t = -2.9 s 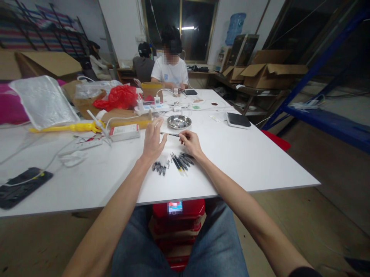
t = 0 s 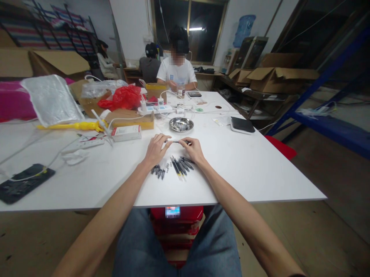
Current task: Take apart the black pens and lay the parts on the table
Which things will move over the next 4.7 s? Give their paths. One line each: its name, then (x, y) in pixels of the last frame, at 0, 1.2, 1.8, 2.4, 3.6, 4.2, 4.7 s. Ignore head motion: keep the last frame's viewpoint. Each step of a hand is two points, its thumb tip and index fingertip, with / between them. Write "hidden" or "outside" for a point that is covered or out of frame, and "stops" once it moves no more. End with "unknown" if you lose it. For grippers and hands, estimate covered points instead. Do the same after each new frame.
black pen: (176, 142) (173, 144) (175, 141) (173, 145) (175, 143) (175, 147) (168, 148)
left hand: (172, 142)/(173, 140) (175, 143)/(175, 141) (176, 141)/(176, 142) (174, 144)/(173, 145) (171, 142)/(170, 143) (166, 145)/(166, 144) (156, 152)/(152, 158)
right hand: (179, 141)/(178, 143) (176, 142)/(176, 147) (178, 139)/(179, 149) (175, 144)/(177, 150) (181, 140)/(180, 142) (187, 144)/(182, 144) (179, 153)/(178, 154)

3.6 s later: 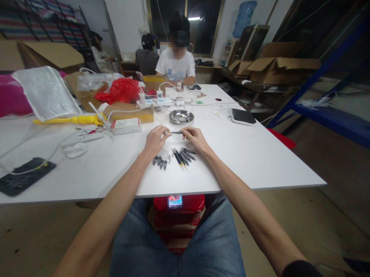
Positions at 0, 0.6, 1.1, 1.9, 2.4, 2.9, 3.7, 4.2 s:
black pen: (176, 133) (176, 138) (170, 139) (178, 139) stops
clear pen barrel with black grip: (156, 159) (156, 159) (156, 159) (156, 159) (154, 160) (159, 131) (165, 132) (166, 137)
black ink refill: hidden hidden hidden hidden hidden (171, 158) (175, 151) (182, 133)
left hand: (171, 134)/(171, 135) (167, 137)/(167, 137) (157, 144)/(153, 150) (159, 149)/(153, 155) (157, 150)/(153, 155) (162, 121)/(160, 128) (168, 131)/(167, 131) (172, 136)/(174, 136)
right hand: (182, 131)/(181, 134) (188, 136)/(182, 136) (180, 145)/(179, 146) (175, 146)/(179, 149) (174, 148)/(179, 151) (171, 148)/(178, 150) (176, 146)/(177, 149) (190, 123)/(189, 128)

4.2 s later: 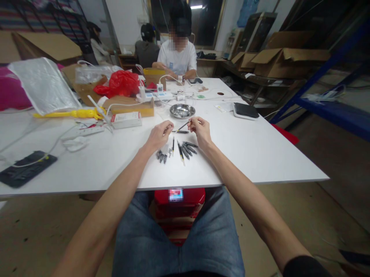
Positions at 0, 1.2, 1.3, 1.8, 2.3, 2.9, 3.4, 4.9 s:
clear pen barrel with black grip: (166, 130) (169, 130) (169, 130) (171, 131) (172, 131) (174, 132) (174, 132) (170, 130)
left hand: (172, 129)/(174, 129) (175, 128)/(174, 130) (175, 129)/(174, 132) (175, 130)/(175, 132) (178, 131)/(177, 134) (181, 132)/(180, 135) (181, 133)/(180, 133) (171, 130)/(172, 132)
right hand: (191, 116)/(190, 122) (182, 121)/(182, 126) (180, 122)/(182, 128) (180, 123)/(185, 135) (182, 123)/(186, 137) (181, 125)/(185, 139) (180, 126)/(186, 140) (171, 151)/(172, 148)

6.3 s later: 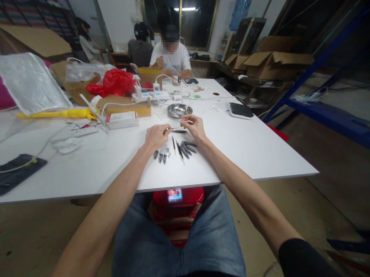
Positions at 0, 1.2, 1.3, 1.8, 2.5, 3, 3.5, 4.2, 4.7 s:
clear pen barrel with black grip: (168, 130) (172, 130) (172, 131) (172, 132) (168, 133) (169, 133) (171, 133) (175, 132) (180, 130)
black pen cap: (191, 144) hidden hidden hidden (190, 143) (182, 130) stops
small silver pen tip: (182, 121) (178, 128) (178, 129) hidden hidden hidden hidden hidden hidden
left hand: (171, 130)/(172, 131) (175, 131)/(178, 130) (177, 132)/(178, 129) (180, 133)/(177, 135) (175, 131)/(175, 134) (175, 133)/(176, 135) (175, 133)/(176, 136) (176, 136)/(183, 120) (183, 135)/(191, 116)
right hand: (180, 122)/(181, 120) (177, 124)/(183, 132) (177, 124)/(183, 134) (176, 126)/(184, 138) (186, 143)/(187, 144) (183, 128)/(181, 130) (182, 130)/(181, 131) (176, 132)/(177, 133) (182, 122)/(182, 128)

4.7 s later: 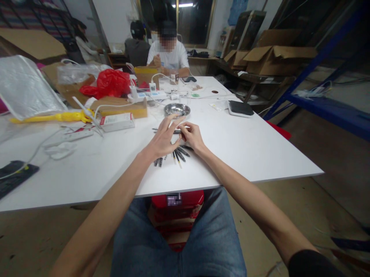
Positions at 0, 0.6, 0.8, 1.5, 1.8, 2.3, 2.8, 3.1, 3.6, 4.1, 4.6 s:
clear pen barrel with black grip: (176, 132) (169, 129) (171, 133) (171, 133) (174, 129) (171, 131) (169, 133) (169, 133) (168, 133) (162, 133) (162, 133)
left hand: (179, 137)/(185, 116) (170, 128)/(169, 130) (170, 133)/(169, 132) (173, 135)/(171, 135) (173, 133)/(172, 131) (172, 132)/(172, 131) (169, 134)/(169, 134) (167, 136)/(167, 136) (163, 135)/(165, 136) (157, 130)/(160, 130) (155, 144)/(153, 146)
right hand: (177, 123)/(178, 129) (174, 129)/(176, 129) (178, 125)/(179, 138) (175, 130)/(178, 139) (180, 125)/(181, 133) (179, 127)/(181, 135) (178, 132)/(179, 137) (181, 135)/(180, 134) (181, 135)/(180, 134) (170, 142)/(161, 143) (168, 144)/(165, 145)

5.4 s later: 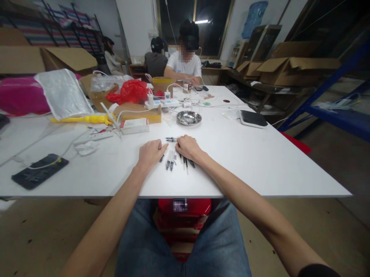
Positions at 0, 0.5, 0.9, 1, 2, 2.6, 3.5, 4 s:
clear pen barrel with black grip: (162, 157) (173, 141) (185, 126) (183, 128) (177, 135) (179, 138) (174, 133) (176, 136)
black ink refill: (187, 143) (189, 137) (195, 131) (195, 132) (182, 133) (183, 137) (179, 131) (182, 134)
left hand: (167, 145)/(160, 151) (164, 147)/(160, 150) (185, 128)/(184, 129) (185, 131)/(186, 131) (181, 135)/(181, 137) (184, 138)/(183, 140) (177, 133)/(178, 134) (178, 135)/(179, 136)
right hand: (178, 144)/(179, 146) (187, 132)/(188, 137) (196, 124)/(195, 127) (195, 124)/(196, 127) (186, 125)/(190, 131) (183, 130)/(190, 146) (176, 159)/(181, 156) (174, 160)/(177, 154)

